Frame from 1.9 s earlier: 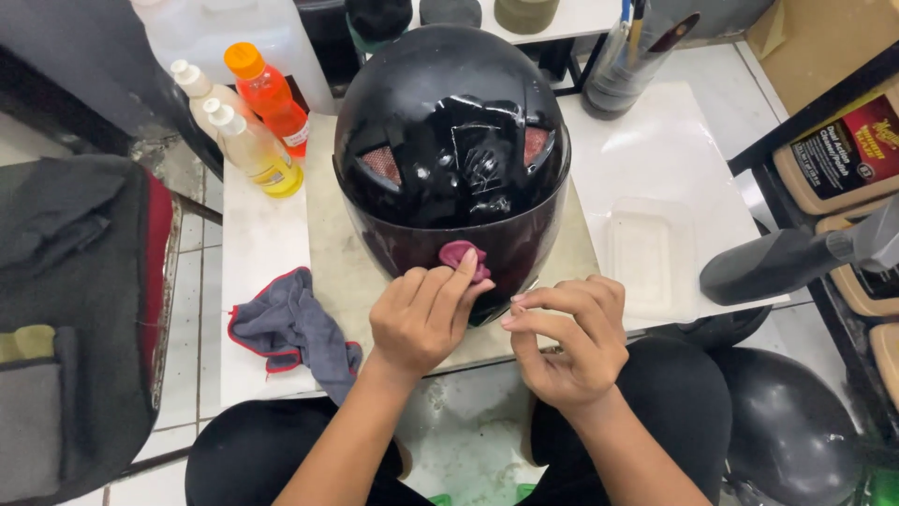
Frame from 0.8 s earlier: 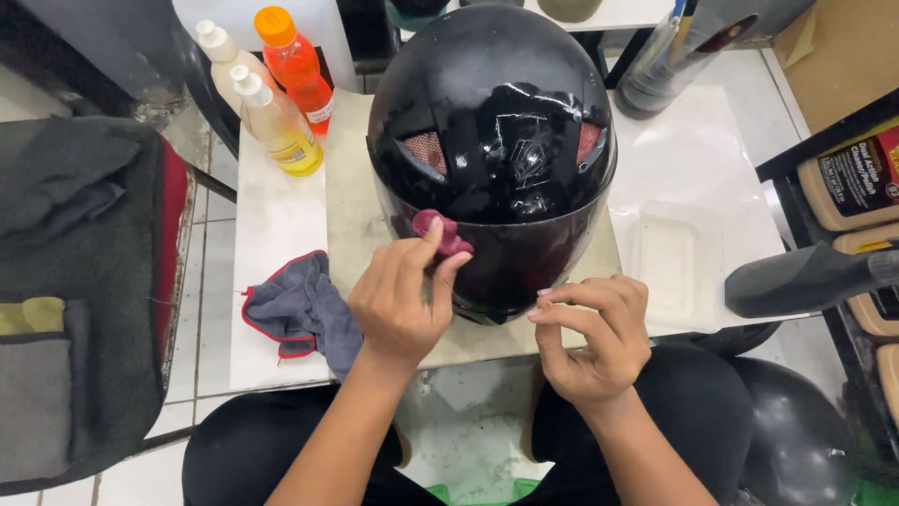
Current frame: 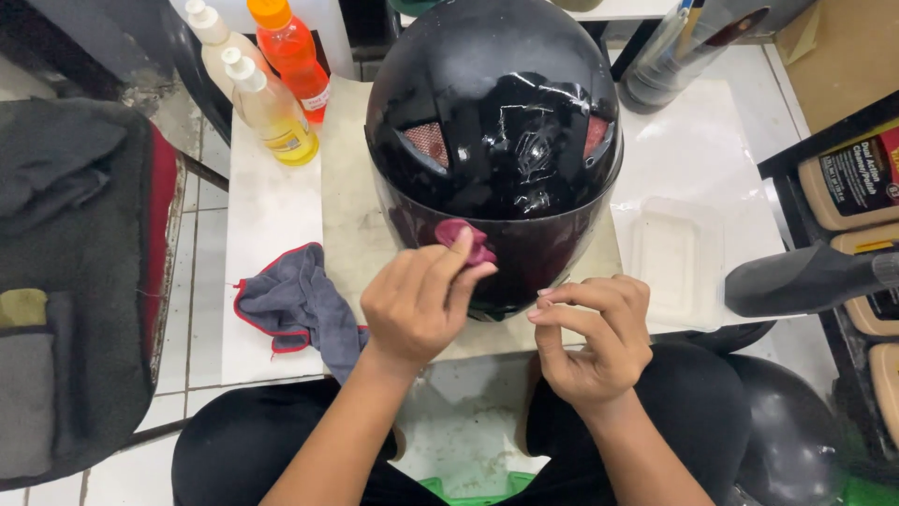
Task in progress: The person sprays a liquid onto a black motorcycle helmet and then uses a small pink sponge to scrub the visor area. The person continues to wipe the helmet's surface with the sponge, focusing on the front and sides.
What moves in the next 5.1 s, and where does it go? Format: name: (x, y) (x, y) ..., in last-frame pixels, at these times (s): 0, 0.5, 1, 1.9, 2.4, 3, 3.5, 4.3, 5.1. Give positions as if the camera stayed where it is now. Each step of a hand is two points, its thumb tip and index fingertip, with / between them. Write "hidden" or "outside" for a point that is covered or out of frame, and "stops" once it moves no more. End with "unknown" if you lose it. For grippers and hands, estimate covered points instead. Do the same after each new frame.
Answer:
small pink sponge: (464, 240) (445, 230) (461, 243) (450, 238) (469, 250) (457, 240) (461, 238) (435, 227) (389, 208)
left hand: (490, 259)/(469, 234) (474, 249)/(446, 224) (487, 261)/(469, 237) (479, 255)/(453, 234) (493, 269)/(476, 245) (484, 263)/(465, 235) (485, 260)/(469, 231) (463, 248)/(438, 219) (400, 217)/(380, 196)
right hand: (534, 296)/(532, 317) (537, 296)/(532, 316) (532, 296)/(526, 316) (536, 295)/(525, 316) (526, 296)/(518, 316) (524, 290)/(513, 310) (524, 287)/(516, 306) (518, 282)/(505, 304) (515, 287)/(509, 300)

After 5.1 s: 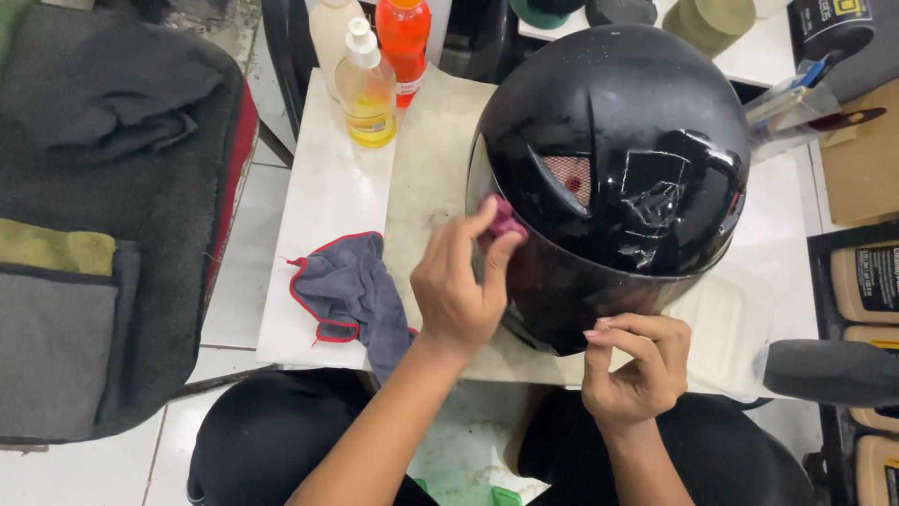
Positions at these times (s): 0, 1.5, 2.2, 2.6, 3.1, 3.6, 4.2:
small pink sponge: (503, 221) (479, 233) (492, 261) (477, 234) (480, 240) (558, 299) (571, 303)
left hand: (513, 233)/(495, 206) (478, 245)/(469, 220) (504, 277)/(489, 254) (479, 249)/(473, 224) (478, 254)/(478, 235) (556, 347)/(570, 302) (498, 298)/(516, 267)
right hand: (604, 326)/(593, 337) (606, 326)/(593, 341) (599, 319)/(586, 339) (599, 320)/(583, 340) (599, 324)/(586, 339) (562, 322)/(558, 323) (565, 312)/(561, 305)

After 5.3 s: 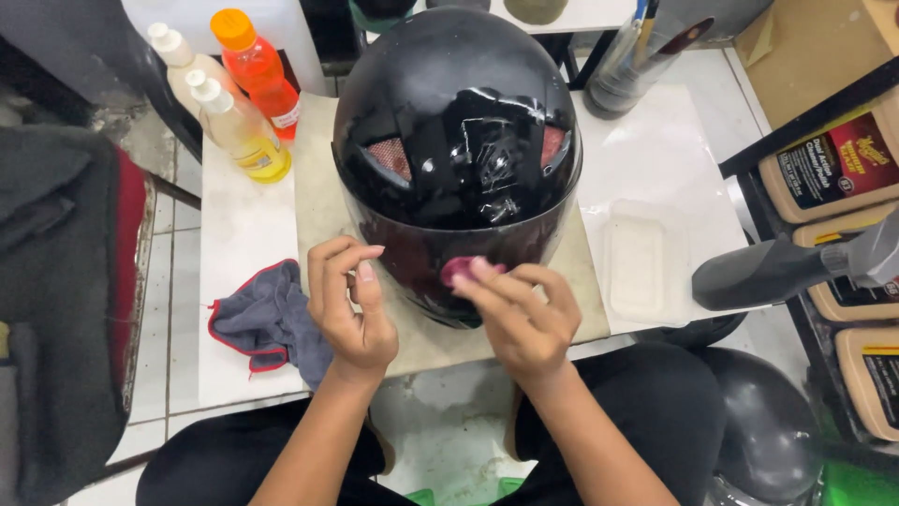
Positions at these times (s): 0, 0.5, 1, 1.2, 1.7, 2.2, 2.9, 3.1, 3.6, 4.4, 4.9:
small pink sponge: (462, 271) (442, 278) (414, 292) (422, 289) (383, 286) (438, 288) (469, 259) (471, 246) (512, 232) (515, 235) (477, 254)
black motorcycle helmet with visor and red vents: (457, 162) (457, 162) (457, 162) (457, 162) (457, 162) (478, 156) (464, 157) (467, 148) (457, 140) (472, 122) (459, 132)
left hand: (357, 264)/(381, 249) (358, 269)/(380, 257) (334, 265)/(360, 255) (291, 278)/(324, 266) (251, 272)/(288, 259) (399, 309)/(416, 300) (379, 289)/(415, 301) (389, 279)/(428, 284) (382, 273)/(429, 275) (384, 261)/(432, 265) (380, 265)/(429, 266)
right hand: (484, 268)/(453, 278) (453, 279)/(439, 289) (422, 297)/(412, 303) (427, 295)/(418, 298) (384, 299)/(387, 300) (447, 286)/(436, 296) (466, 265)/(469, 267) (467, 256)/(471, 255) (500, 245)/(517, 238) (510, 243)/(526, 225) (471, 262)/(483, 251)

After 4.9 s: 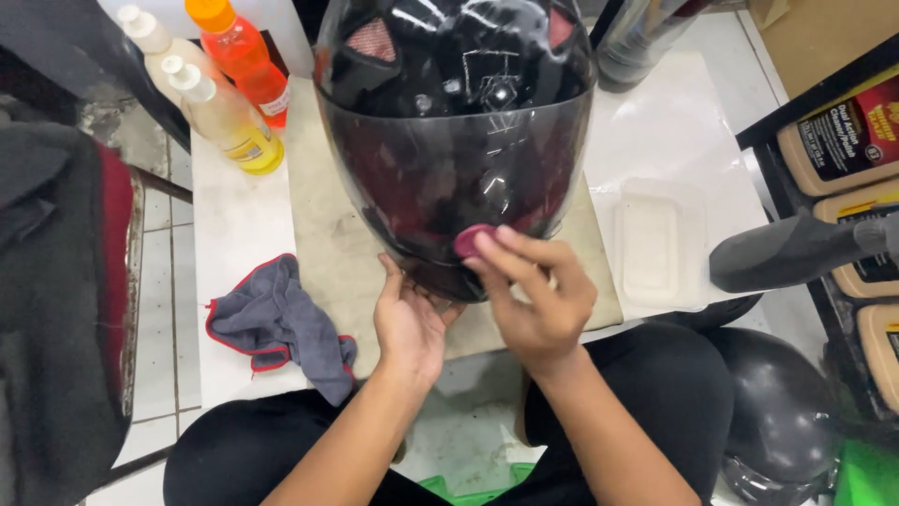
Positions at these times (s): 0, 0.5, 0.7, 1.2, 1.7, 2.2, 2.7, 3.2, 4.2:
small pink sponge: (475, 242) (463, 229) (493, 171) (525, 180) (544, 192) (524, 203) (497, 221) (476, 281) (542, 234)
black motorcycle helmet with visor and red vents: (454, 110) (452, 122) (454, 121) (452, 115) (450, 108) (447, 107) (444, 105) (441, 107) (426, 105)
right hand: (469, 250)/(481, 239) (463, 234)/(469, 230) (485, 181)/(507, 164) (516, 189)/(537, 171) (539, 202)/(555, 183) (523, 214)/(536, 197) (493, 230)/(508, 214) (476, 286)/(481, 276) (550, 242)/(548, 238)

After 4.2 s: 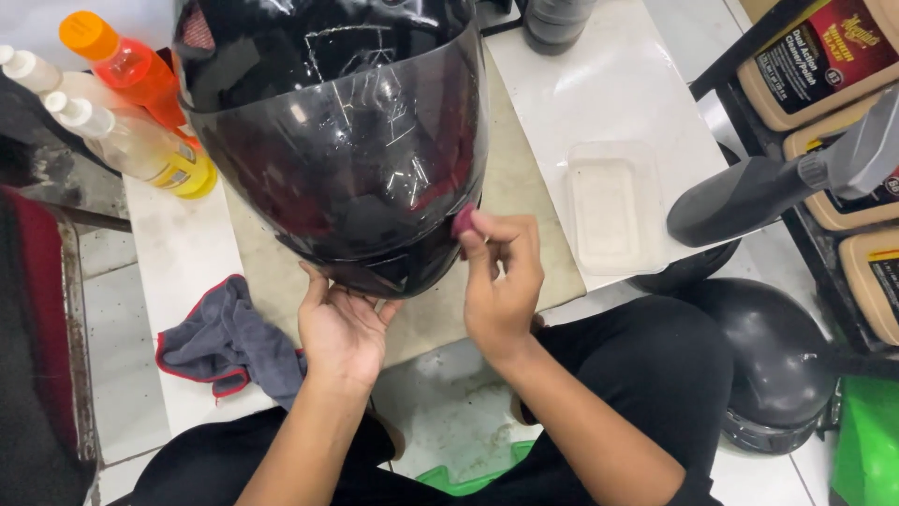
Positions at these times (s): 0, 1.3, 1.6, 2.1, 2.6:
small pink sponge: (464, 221) (483, 172) (474, 200) (483, 147) (480, 160)
black motorcycle helmet with visor and red vents: (332, 101) (317, 103) (320, 103) (318, 111) (315, 109)
left hand: (297, 258)/(350, 263) (299, 255)/(344, 257) (300, 255)/(344, 255) (301, 261)/(340, 257) (315, 268)/(340, 245)
right hand: (472, 228)/(471, 223) (489, 173)/(488, 170) (476, 198)/(476, 196) (490, 134)/(486, 138) (487, 152)/(480, 153)

